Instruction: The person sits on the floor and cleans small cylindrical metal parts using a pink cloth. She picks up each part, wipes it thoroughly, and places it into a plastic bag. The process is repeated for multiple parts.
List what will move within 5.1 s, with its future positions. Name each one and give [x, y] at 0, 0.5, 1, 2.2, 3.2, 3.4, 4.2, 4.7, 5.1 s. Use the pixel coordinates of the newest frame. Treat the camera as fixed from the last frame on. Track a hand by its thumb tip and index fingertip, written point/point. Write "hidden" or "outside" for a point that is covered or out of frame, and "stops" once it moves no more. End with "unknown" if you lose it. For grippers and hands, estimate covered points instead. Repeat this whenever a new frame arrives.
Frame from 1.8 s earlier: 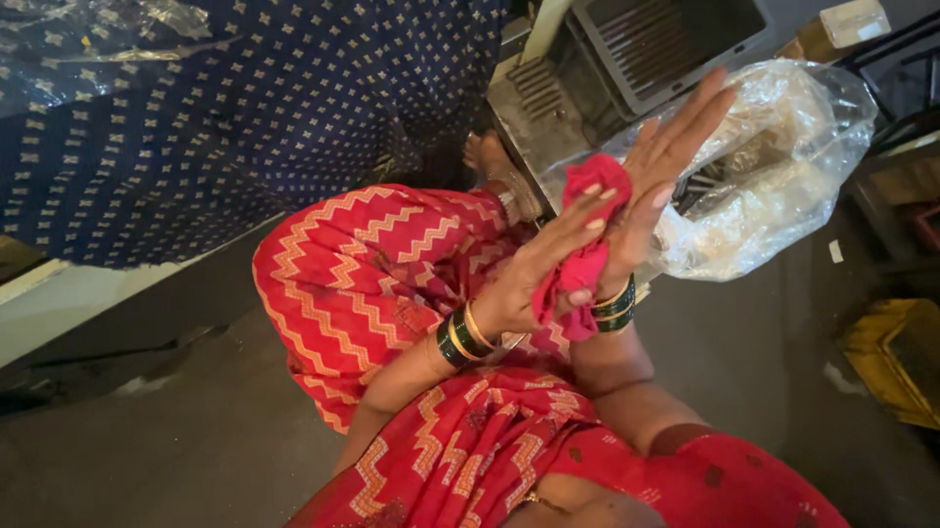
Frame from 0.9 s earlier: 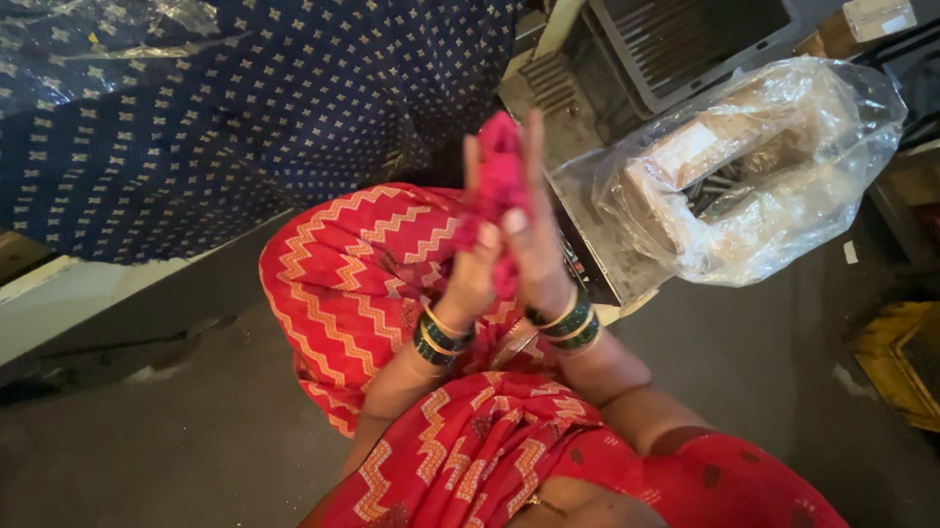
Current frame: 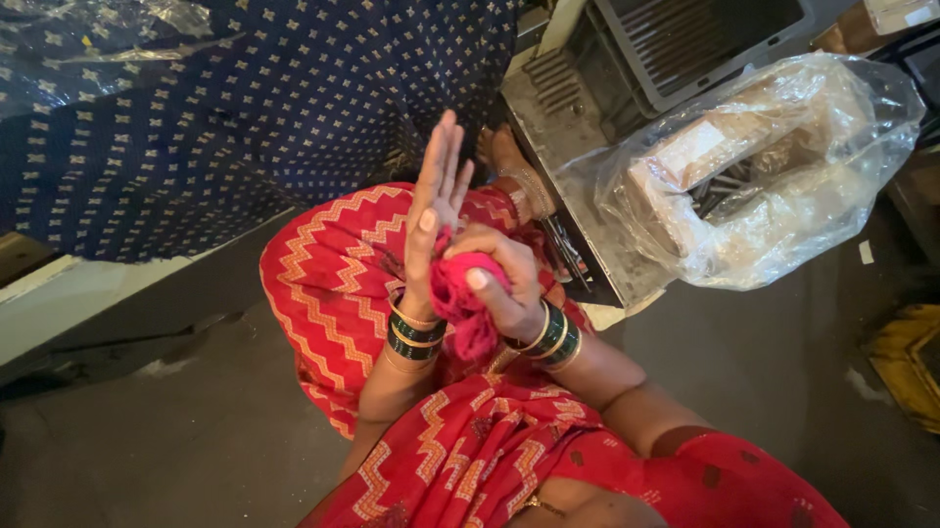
pink cloth: [464, 298] [510, 222] [517, 176] [523, 204] [448, 201] [458, 194] [486, 188] [513, 212] [575, 236]
left hand: [427, 213]/[439, 126] [473, 207]/[488, 205] [498, 216]/[515, 201] [529, 240]/[529, 216] [468, 212]/[469, 195] [482, 220]/[483, 201] [459, 205]/[429, 152] [513, 240]/[512, 212] [456, 206]/[470, 187]
right hand: [480, 272]/[459, 248] [573, 217]/[597, 159] [516, 213]/[522, 162] [537, 204]/[539, 180] [501, 208]/[503, 178] [490, 233]/[494, 194] [550, 212]/[526, 188] [574, 210]/[567, 205] [684, 235]/[674, 222]

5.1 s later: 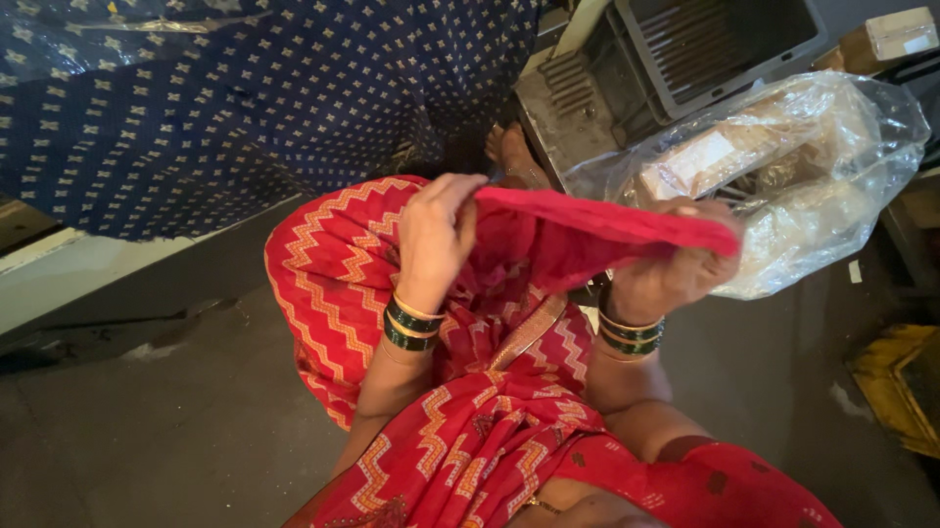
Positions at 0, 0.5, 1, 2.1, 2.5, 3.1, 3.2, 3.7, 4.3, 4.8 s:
pink cloth: [587, 232] [602, 235] [537, 260] [534, 221] [550, 210] [513, 222] [490, 220] [453, 183] [487, 211] [515, 216]
left hand: [467, 198]/[482, 179] [380, 162]/[379, 148] [460, 181]/[470, 164] [442, 218]/[438, 165] [472, 265]/[513, 200] [462, 253]/[468, 193] [457, 242]/[451, 179] [463, 224]/[435, 165] [472, 220]/[454, 165] [510, 232]/[504, 197]
right hand: [697, 233]/[687, 220] [791, 249]/[815, 225] [640, 208]/[626, 201] [620, 202]/[636, 208] [643, 180]/[673, 183] [576, 199]/[600, 191] [548, 224]/[555, 209] [481, 239]/[459, 205] [533, 206]/[567, 163] [543, 204]/[538, 175]

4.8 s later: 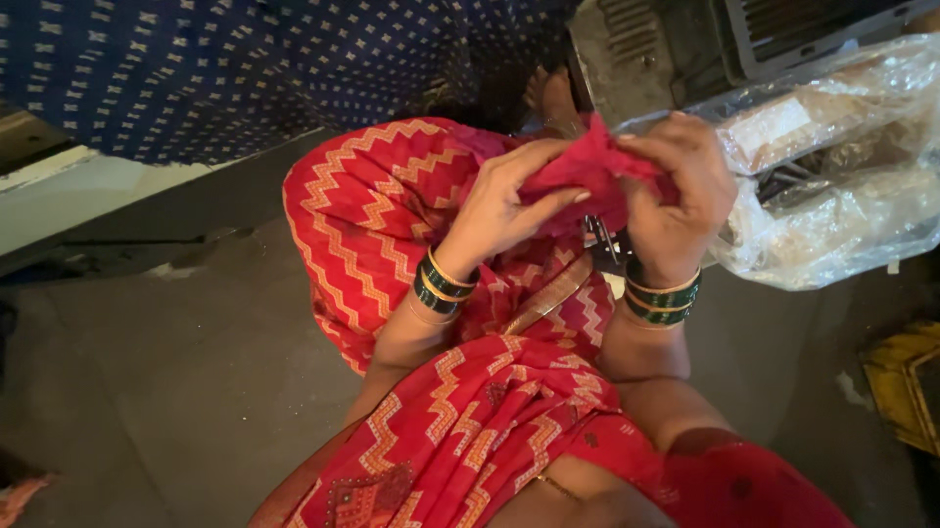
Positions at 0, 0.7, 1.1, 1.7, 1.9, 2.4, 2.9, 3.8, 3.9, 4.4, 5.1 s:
pink cloth: [587, 176] [653, 176] [686, 152] [631, 193] [677, 170] [523, 124] [504, 93] [570, 111] [594, 102] [502, 106] [573, 158]
left hand: [575, 194]/[575, 151] [548, 203]/[556, 167] [505, 163]/[509, 150] [567, 237]/[589, 155] [560, 223]/[575, 164] [427, 103]/[436, 75] [444, 117]/[449, 77] [535, 135]/[514, 76] [533, 150]/[501, 67] [528, 149]/[513, 75] [568, 192]/[580, 205]
right hand: [625, 165]/[631, 128] [753, 133]/[851, 105] [837, 112]/[938, 101] [720, 155]/[814, 118] [780, 132]/[904, 101] [665, 198]/[637, 187] [589, 171]/[562, 138] [598, 105]/[634, 54] [617, 97]/[669, 45] [592, 160]/[550, 102] [630, 92]/outside

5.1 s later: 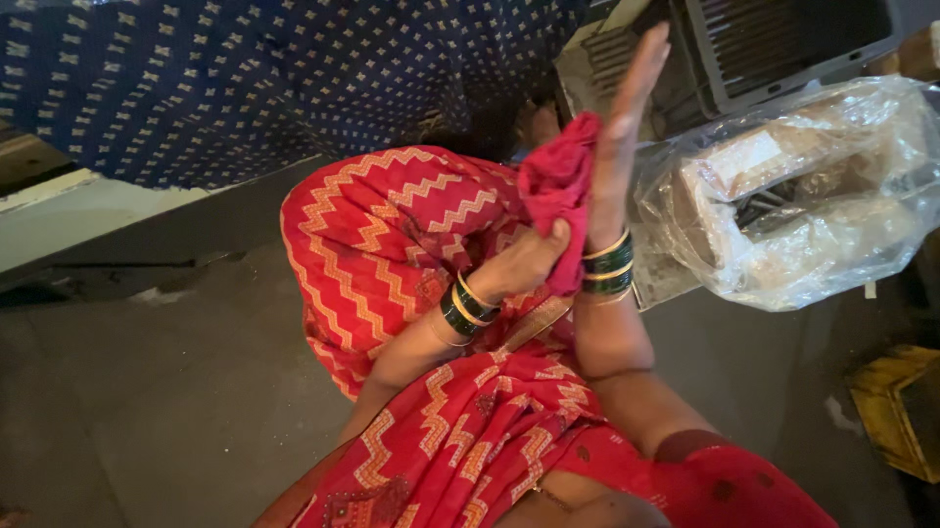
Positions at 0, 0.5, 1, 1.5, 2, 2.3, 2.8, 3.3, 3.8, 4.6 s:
pink cloth: [560, 188] [436, 121] [586, 193] [473, 147] [489, 144] [499, 154] [497, 154] [528, 143] [524, 160] [512, 155]
left hand: [555, 220]/[566, 232] [408, 172]/[466, 140] [588, 250]/[591, 191] [493, 166]/[497, 128] [470, 148]/[486, 129] [491, 150]/[485, 122] [489, 149]/[497, 132] [555, 203]/[533, 139] [565, 201]/[535, 176] [545, 181]/[517, 192]
right hand: [612, 130]/[648, 45] [452, 240]/[460, 153] [573, 120]/[614, 63] [478, 146]/[499, 90] [464, 181]/[484, 132] [505, 168]/[499, 140] [500, 163]/[499, 128] [553, 168]/[527, 129] [547, 158]/[495, 155] [561, 161]/[539, 121]

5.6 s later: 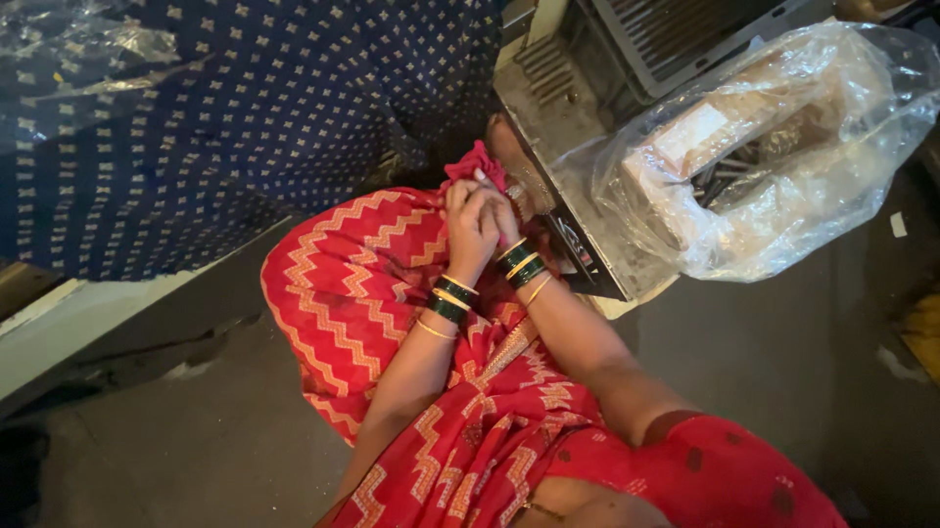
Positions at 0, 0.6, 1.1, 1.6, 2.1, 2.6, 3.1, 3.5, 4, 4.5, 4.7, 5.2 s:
pink cloth: [474, 169] [478, 169] [476, 166] [478, 169] [476, 170] [443, 173] [440, 160] [494, 163] [448, 159] [424, 177] [423, 187] [424, 199]
left hand: [489, 205]/[495, 198] [495, 197]/[494, 188] [499, 194]/[498, 184] [495, 197]/[495, 186] [528, 209]/[501, 161] [470, 191]/[434, 148] [405, 187]/[429, 160] [503, 213]/[528, 185] [479, 217]/[464, 160] [429, 183]/[426, 184] [419, 190]/[423, 191] [405, 201]/[398, 183]
right hand: [478, 161]/[455, 178] [495, 165]/[475, 162] [498, 161]/[473, 160] [495, 163]/[471, 158] [526, 161]/[459, 149] [496, 181]/[441, 182] [434, 226]/[426, 181] [499, 163]/[492, 126] [486, 177]/[457, 156] [438, 221]/[425, 199] [435, 227]/[415, 210] [428, 244]/[410, 219]

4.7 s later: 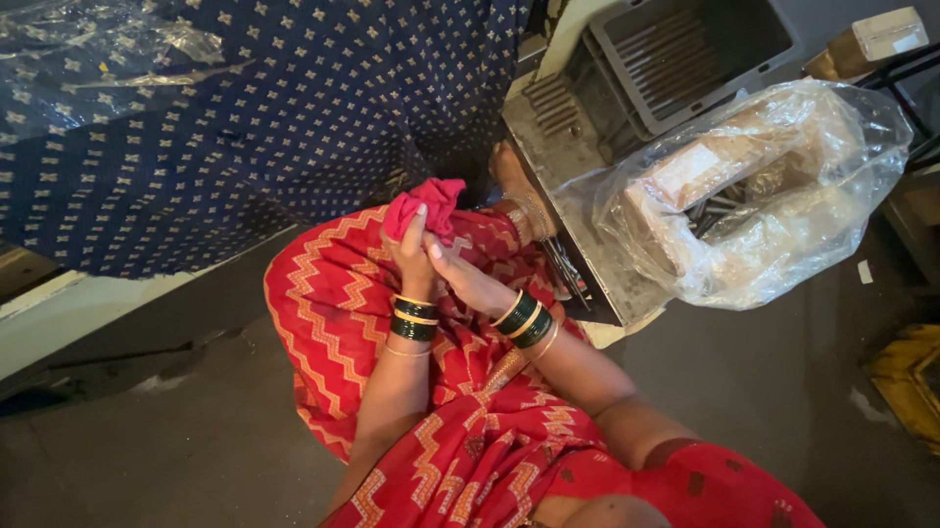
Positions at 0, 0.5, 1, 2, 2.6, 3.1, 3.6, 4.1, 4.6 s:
pink cloth: [426, 208] [427, 219] [449, 197] [450, 201] [443, 223] [451, 218] [444, 191] [461, 197] [555, 179]
left hand: [422, 210]/[425, 212] [407, 220]/[401, 203] [392, 209]/[450, 191] [407, 209]/[424, 208] [419, 210]/[434, 222] [430, 215]/[450, 216] [412, 210]/[441, 186] [421, 214]/[465, 187] [460, 240]/[539, 217]
right hand: [436, 247]/[417, 230] [429, 263]/[411, 238] [563, 229]/[474, 210] [469, 215]/[426, 202] [456, 241]/[438, 237] [474, 240]/[445, 224] [456, 257]/[453, 192] [428, 243]/[434, 192] [537, 194]/[555, 178]

